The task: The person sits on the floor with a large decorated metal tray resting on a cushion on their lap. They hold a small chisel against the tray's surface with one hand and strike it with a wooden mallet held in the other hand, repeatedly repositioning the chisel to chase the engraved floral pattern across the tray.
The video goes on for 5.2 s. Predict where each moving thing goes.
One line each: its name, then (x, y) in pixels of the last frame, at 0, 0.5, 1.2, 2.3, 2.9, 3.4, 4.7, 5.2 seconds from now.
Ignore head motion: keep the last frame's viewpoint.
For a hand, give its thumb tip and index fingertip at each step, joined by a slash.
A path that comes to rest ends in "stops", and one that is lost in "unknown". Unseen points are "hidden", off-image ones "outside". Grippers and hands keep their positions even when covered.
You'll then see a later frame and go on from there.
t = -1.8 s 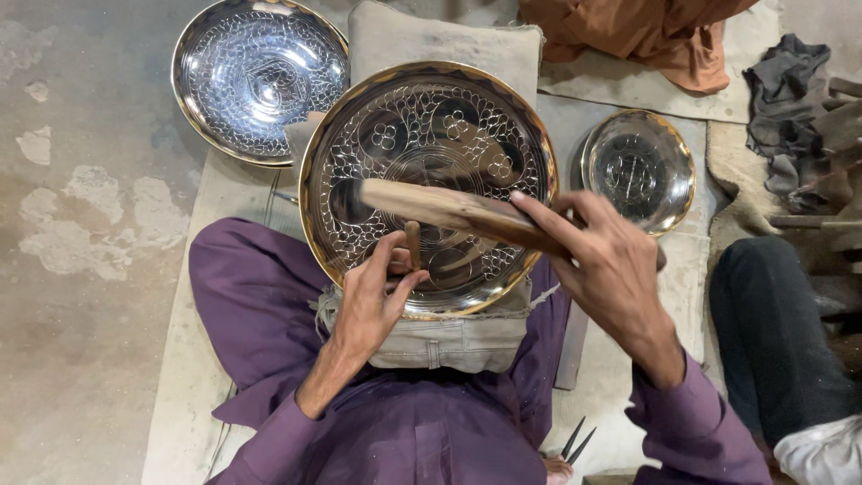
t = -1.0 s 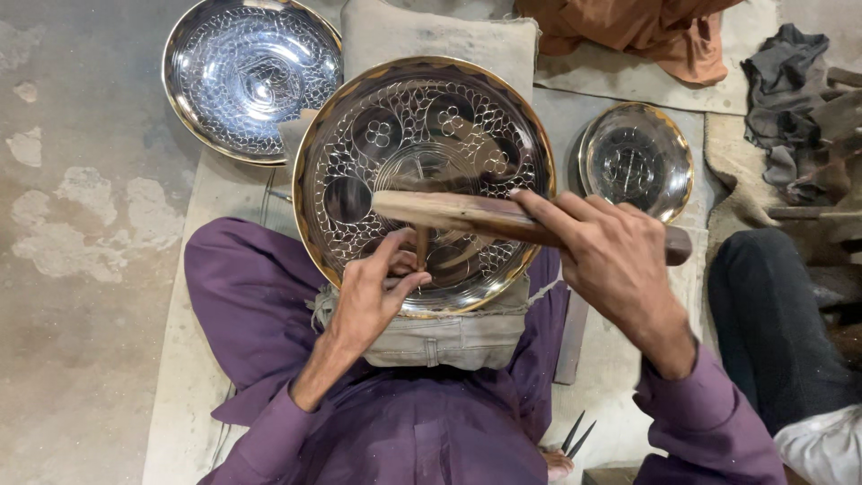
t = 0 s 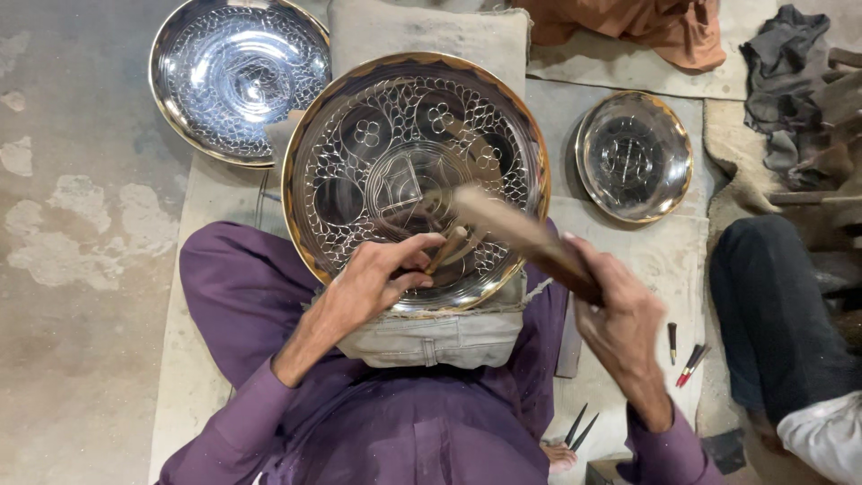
long wooden mallet: (536, 249) (552, 288) (594, 333) (534, 258) (590, 221) (562, 243) (520, 263) (516, 226)
small chisel: (446, 251) (458, 259) (470, 289) (441, 246) (448, 238) (453, 249) (447, 253) (424, 236)
left hand: (429, 282)/(443, 236) (435, 285)/(462, 240) (426, 285)/(472, 270) (422, 271)/(433, 227) (428, 267)/(448, 222) (428, 271)/(454, 231) (420, 273)/(445, 232) (414, 262)/(415, 219)
right hand: (573, 280)/(571, 243) (578, 331)/(584, 290) (559, 337)/(577, 314) (573, 301)/(575, 265) (536, 297)/(549, 282) (549, 286)/(567, 256) (546, 299)/(556, 264) (545, 252)/(534, 189)

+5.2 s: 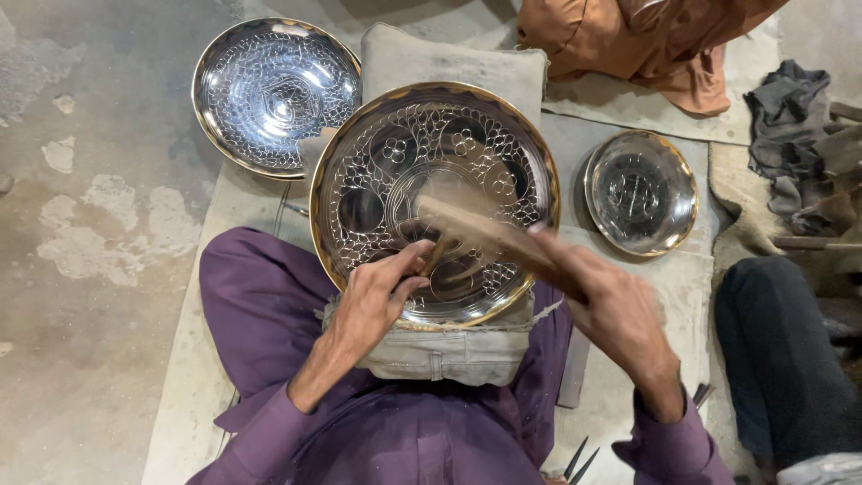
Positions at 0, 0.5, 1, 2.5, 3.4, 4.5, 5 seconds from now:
long wooden mallet: (525, 252) (526, 243) (510, 215) (541, 229) (542, 262) (486, 210) (481, 203)
small chisel: (436, 256) (429, 253) (416, 245) (423, 238) (446, 253) (393, 241) (384, 239)
left hand: (425, 280)/(429, 239) (420, 281)/(423, 240) (420, 272)/(409, 235) (424, 270)/(415, 229) (434, 280)/(440, 236) (392, 272)/(386, 226) (387, 271)/(375, 227)
right hand: (552, 279)/(545, 217) (554, 274)/(543, 207) (556, 261)/(546, 200) (564, 245)/(538, 198) (566, 292)/(569, 241) (509, 262)/(517, 203) (532, 245)/(501, 181)

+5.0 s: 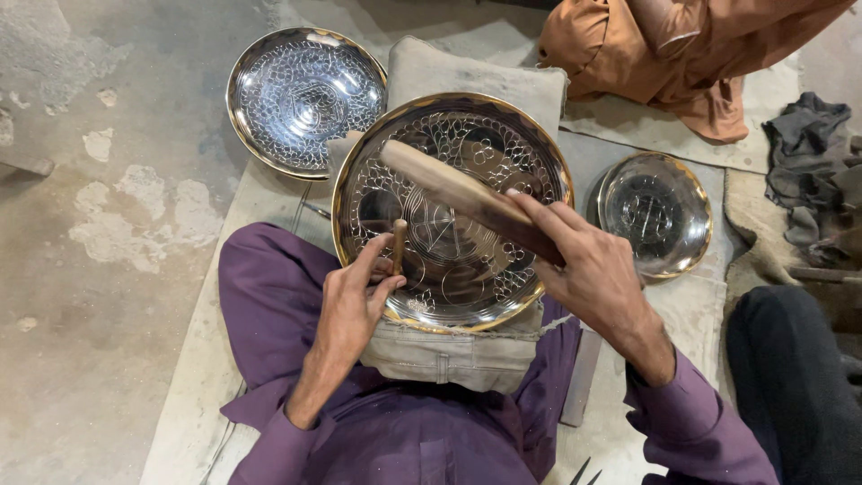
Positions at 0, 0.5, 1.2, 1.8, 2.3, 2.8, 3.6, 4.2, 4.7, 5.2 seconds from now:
long wooden mallet: (496, 216) (478, 202) (506, 218) (447, 194) (440, 193) (490, 194) (525, 301) (561, 327) (553, 244) (444, 232)
small chisel: (399, 245) (379, 251) (373, 255) (373, 257) (380, 253) (404, 247) (447, 273) (412, 239) (384, 258) (382, 263)
left hand: (399, 277)/(391, 233) (397, 279)/(370, 240) (395, 272)/(361, 244) (398, 273)/(364, 246) (402, 273)/(376, 248) (412, 278)/(397, 235) (424, 295)/(449, 254) (413, 270)/(419, 224) (409, 275)/(379, 248) (407, 275)/(379, 256)
right hand: (543, 260)/(516, 196) (526, 241)/(491, 176) (529, 228)/(486, 187) (509, 224)/(461, 176) (510, 222)/(463, 174) (535, 248)/(511, 189) (549, 350)/(561, 292) (544, 372)/(570, 327) (513, 318)/(526, 282) (509, 263)/(474, 204)

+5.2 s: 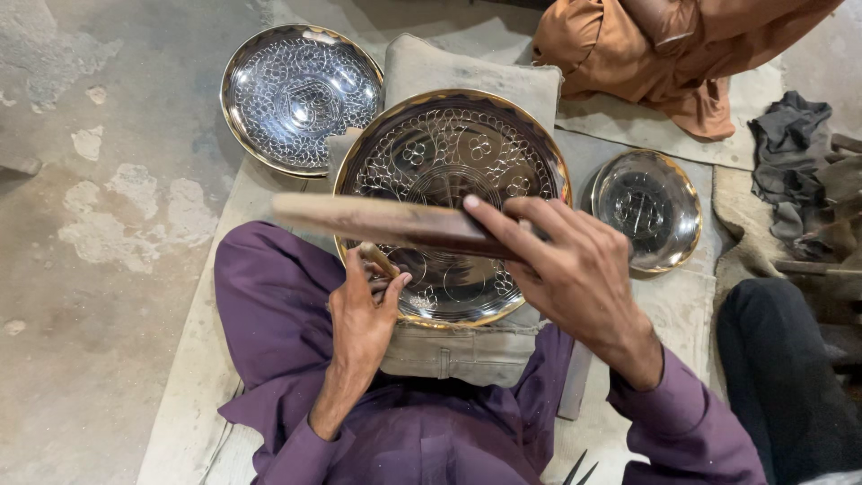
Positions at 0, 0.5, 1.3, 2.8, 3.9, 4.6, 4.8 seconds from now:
long wooden mallet: (444, 229) (493, 228) (513, 218) (538, 299) (536, 238) (518, 233) (512, 228)
small chisel: (380, 261) (385, 261) (425, 246) (396, 248) (404, 258) (385, 265) (387, 263)
left hand: (405, 273)/(376, 255) (407, 274)/(377, 250) (423, 275)/(421, 232) (408, 275)/(389, 231) (404, 284)/(394, 241) (405, 287)/(375, 251) (406, 288)/(378, 254)
right hand: (509, 260)/(475, 200) (519, 236)/(465, 196) (556, 271)/(552, 213) (537, 356)/(561, 305) (551, 252)/(517, 205) (532, 233)/(483, 200) (535, 246)/(497, 190)

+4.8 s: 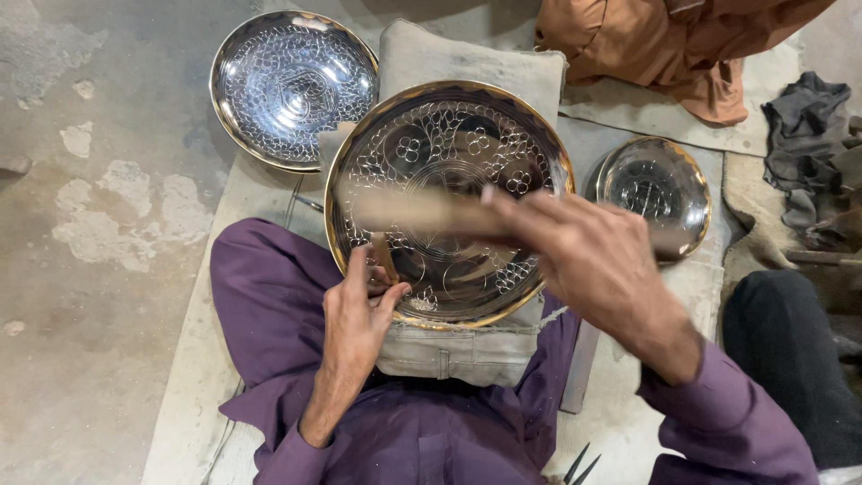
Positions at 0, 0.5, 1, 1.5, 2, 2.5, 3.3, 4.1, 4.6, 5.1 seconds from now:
long wooden mallet: (515, 224) (531, 230) (530, 233) (545, 251) (534, 289) (540, 352) (536, 242) (465, 197) (511, 231) (478, 212)
small chisel: (385, 259) (385, 261) (397, 263) (418, 263) (450, 270) (468, 302) (412, 249) (388, 261) stops
left hand: (406, 284)/(376, 249) (406, 282)/(375, 247) (409, 282)/(387, 245) (422, 289)/(411, 246) (431, 298)/(447, 253) (429, 307)/(473, 290) (418, 277)/(403, 235) (411, 279)/(383, 258) (413, 275)/(381, 255) (411, 274)/(386, 252)
right hand: (538, 242)/(499, 184) (551, 244)/(501, 196) (543, 232)/(493, 193) (557, 268)/(534, 221) (566, 327)/(575, 270) (535, 400)/(559, 357) (556, 302)/(572, 244) (535, 233)/(498, 182) (545, 237)/(483, 194) (527, 244)/(487, 187)

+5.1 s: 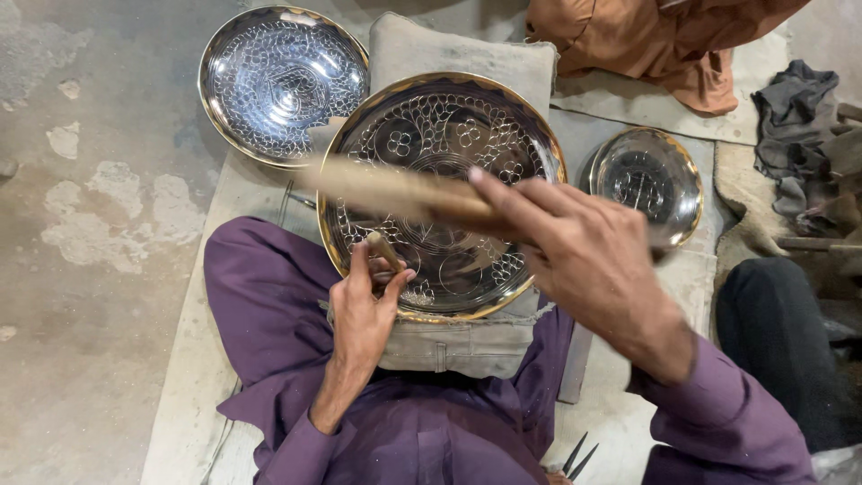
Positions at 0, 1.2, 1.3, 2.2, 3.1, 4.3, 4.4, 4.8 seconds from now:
long wooden mallet: (471, 206) (546, 265) (539, 250) (526, 335) (612, 211) (541, 290) (567, 294) (546, 280)
small chisel: (385, 253) (433, 250) (436, 246) (463, 270) (448, 230) (489, 275) (490, 269) (484, 261)
left hand: (406, 270)/(381, 248) (425, 276)/(430, 231) (424, 275)/(433, 232) (433, 280)/(472, 249) (438, 268)/(448, 219) (458, 279)/(495, 259) (455, 278)/(491, 257) (453, 272)/(491, 245)
right hand: (521, 237)/(480, 181) (563, 292)/(564, 237) (567, 294)/(565, 238) (530, 377)/(546, 338) (551, 235)/(582, 212) (552, 318)/(565, 302) (557, 319)/(571, 302) (560, 317)/(573, 296)

